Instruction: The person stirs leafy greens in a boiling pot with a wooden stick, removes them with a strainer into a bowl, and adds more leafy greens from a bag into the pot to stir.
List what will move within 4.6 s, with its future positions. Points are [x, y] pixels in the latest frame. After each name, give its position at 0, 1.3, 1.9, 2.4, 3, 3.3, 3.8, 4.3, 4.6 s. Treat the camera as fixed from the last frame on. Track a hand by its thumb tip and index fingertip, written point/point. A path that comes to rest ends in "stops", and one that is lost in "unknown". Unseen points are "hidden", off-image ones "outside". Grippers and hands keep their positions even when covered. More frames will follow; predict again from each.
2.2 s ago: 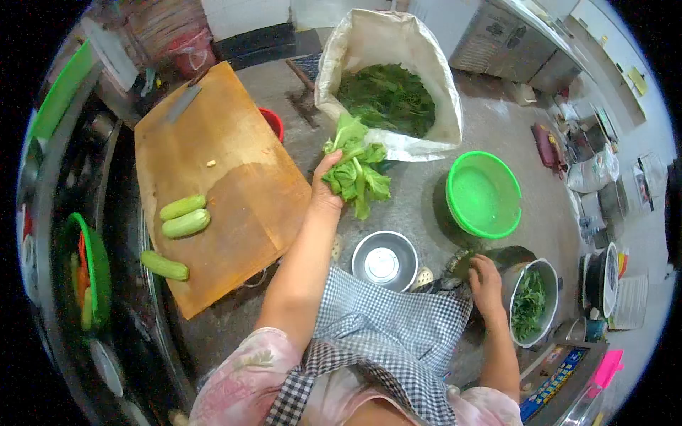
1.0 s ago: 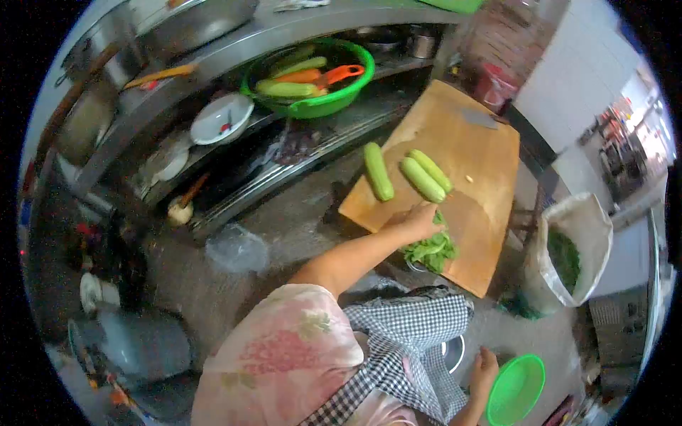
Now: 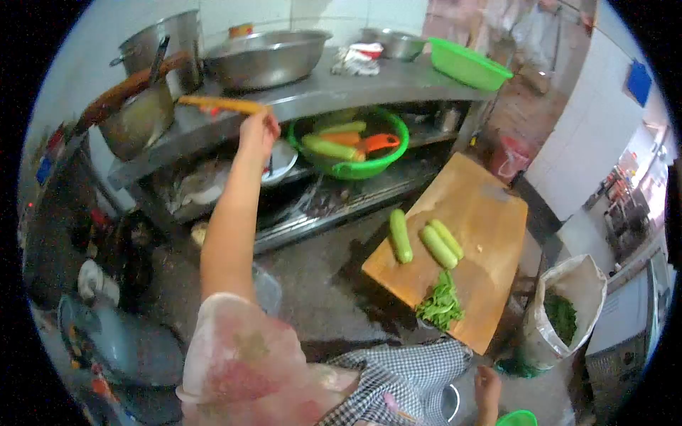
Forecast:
long flat wooden stick: [224, 104] [531, 328] [520, 292] [516, 319] [489, 330] [487, 327] [515, 385] hidden hidden
left hand: [265, 108]/[268, 111] [418, 331]/[422, 321] [379, 319]/[376, 303] [392, 285]/[378, 284] [401, 271]/[382, 279] [386, 269]/[369, 278] [406, 260]/[391, 264] [399, 291]/[391, 298] [457, 346]/[450, 357]
right hand: [478, 377]/[480, 370] [480, 384]/[476, 384] [489, 356]/[486, 359] [492, 368]/[490, 371] [479, 372]/[480, 371] [483, 376]/[485, 376] outside unknown

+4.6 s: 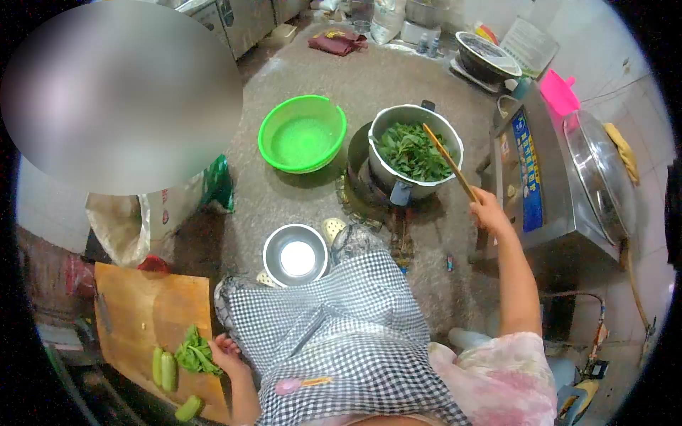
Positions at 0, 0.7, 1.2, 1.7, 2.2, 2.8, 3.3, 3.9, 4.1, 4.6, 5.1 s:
long flat wooden stick: [452, 164] [437, 176] [433, 178] [439, 186] [438, 207] [460, 189] [467, 206] [495, 185] [513, 190] [513, 190] [512, 195]
small thin green stem: hidden hidden hidden hidden hidden hidden hidden hidden hidden [384, 140] [354, 162]
left hand: [209, 340]/[223, 335] [225, 325]/[238, 330] [226, 314]/[237, 323] [241, 290]/[244, 289] [234, 317]/[236, 312] [349, 274]/[351, 264] [368, 326]/[366, 324] [415, 309]/[422, 306] [411, 170]/[409, 165] [393, 143]/[395, 147] [359, 177]/[365, 172]
right hand: [472, 205]/[469, 188] [459, 175]/[460, 174] [451, 188]/[450, 189] [461, 195]/[459, 193] [475, 240]/[471, 226] [481, 256]/[482, 240] [473, 270]/[477, 259] [481, 252]/[487, 239] [487, 264]/[494, 250] [494, 260]/[500, 249] [494, 263]/[504, 253]

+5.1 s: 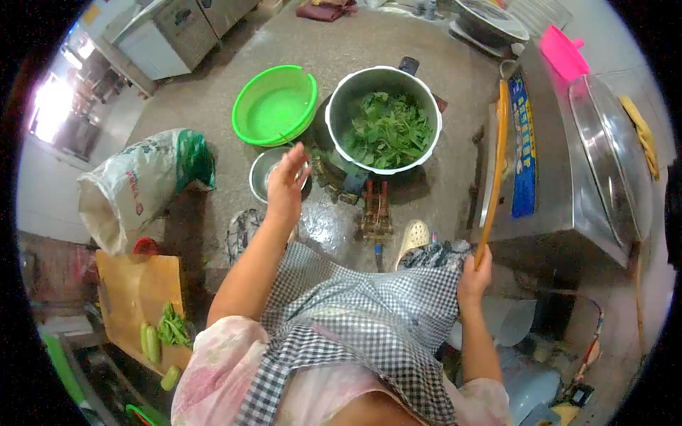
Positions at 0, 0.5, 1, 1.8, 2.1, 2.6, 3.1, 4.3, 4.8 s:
long flat wooden stick: [498, 174] [433, 166] [418, 166] [386, 124] [395, 133] [402, 144] [406, 126] [389, 109] [421, 110]
left hand: [291, 157]/[303, 150] [337, 185]/[332, 189] [358, 180]/[360, 185] [366, 176]/[368, 180] [364, 176]/[369, 180] [365, 174]/[372, 181] [365, 174]/[372, 182] [364, 174]/[375, 186] [365, 172]/[375, 187]
right hand: [470, 257]/[484, 245] [447, 239]/[460, 216] [451, 205]/[450, 191] [406, 148]/[403, 141] [441, 161]/[429, 150] [432, 147]/[427, 147] [419, 178]/[421, 157] [408, 97]/[415, 97] [462, 88]/[464, 87]

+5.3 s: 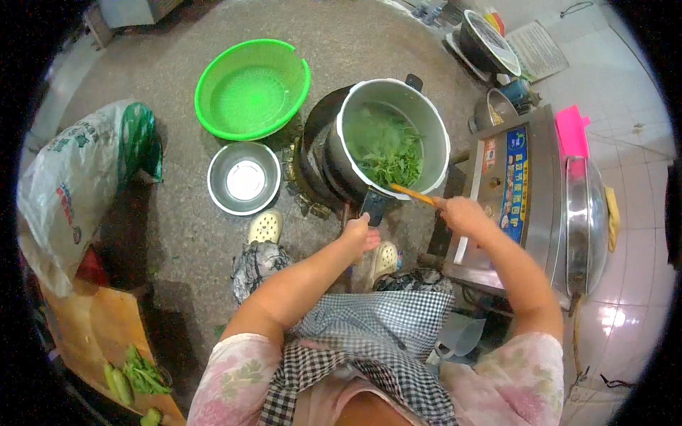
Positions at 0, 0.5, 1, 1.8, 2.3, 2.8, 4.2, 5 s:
long flat wooden stick: [417, 196] [408, 169] [405, 149] [427, 185] [401, 161] [427, 161] [421, 164] [428, 171]
left hand: [367, 211]/[368, 222] [367, 210]/[368, 222] [368, 207]/[372, 222] [364, 202]/[368, 216] [370, 207]/[372, 224] [402, 258]/[384, 263] [390, 270]/[375, 265] [392, 272]/[374, 269]
right hand: [448, 213]/[440, 204] [420, 208]/[422, 193] [426, 171]/[423, 167] [479, 206]/[464, 194] [425, 190]/[422, 181] [459, 197]/[451, 184] [441, 186]/[440, 185] [450, 192]/[449, 192]

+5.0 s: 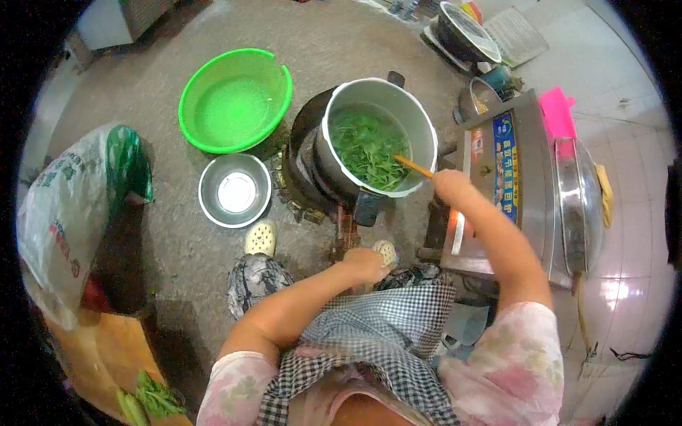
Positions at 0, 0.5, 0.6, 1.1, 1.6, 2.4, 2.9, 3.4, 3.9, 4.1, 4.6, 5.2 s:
long flat wooden stick: [417, 167] [410, 156] [415, 166] [387, 158] [392, 144] [422, 172] [392, 191] [391, 165] [396, 149] [401, 159] [387, 180] [378, 169]
left hand: [389, 273]/[371, 271] [393, 271]/[375, 267] [389, 272]/[375, 269] [389, 269]/[374, 266] [386, 270]/[370, 267] [383, 272]/[369, 265] [363, 214]/[357, 215] [366, 216]/[360, 217] [364, 211]/[367, 219] [362, 208]/[368, 220] [366, 210]/[367, 217] [260, 313]/[244, 301]
right hand: [440, 186]/[440, 186] [448, 178]/[442, 174] [460, 189]/[454, 185] [405, 177]/[399, 172] [412, 165]/[407, 162] [470, 191]/[456, 182] [420, 208]/[418, 203] [405, 199]/[406, 188] [412, 172]/[411, 171] [419, 179]/[418, 179] [417, 200]/[412, 199] [380, 184]/[378, 179]

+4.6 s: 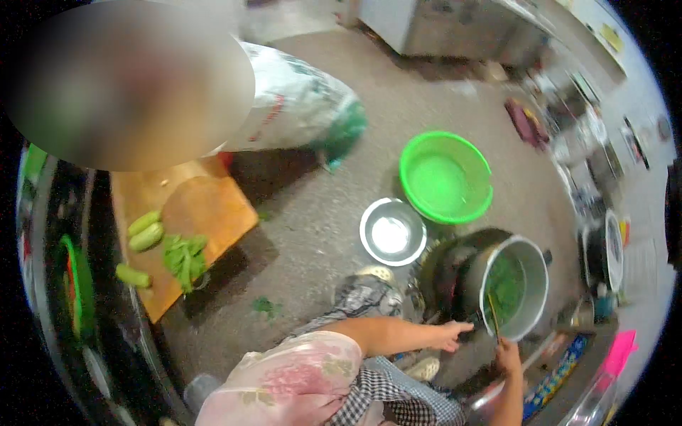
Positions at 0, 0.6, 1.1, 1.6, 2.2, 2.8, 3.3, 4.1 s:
long flat wooden stick: [494, 317] [496, 307] [499, 350] [507, 359] [508, 355] [505, 339] [509, 333] [517, 348]
long-handled metal mesh strainer: hidden hidden hidden hidden hidden [74, 102] [74, 102] [119, 145]
left hand: [472, 324]/[462, 330] [382, 318]/[382, 301] [424, 333]/[425, 322] [452, 327]/[443, 322] [466, 327]/[460, 329] [451, 307]/[447, 284] [109, 155]/[117, 157] [137, 176]/[136, 169]
right hand: [499, 345]/[497, 342] [489, 317]/[489, 314] [487, 376]/[483, 372] [489, 390]/[487, 377] [489, 388]/[487, 375] [492, 358]/[486, 354] [488, 358]/[482, 358] [487, 377]/[489, 368]

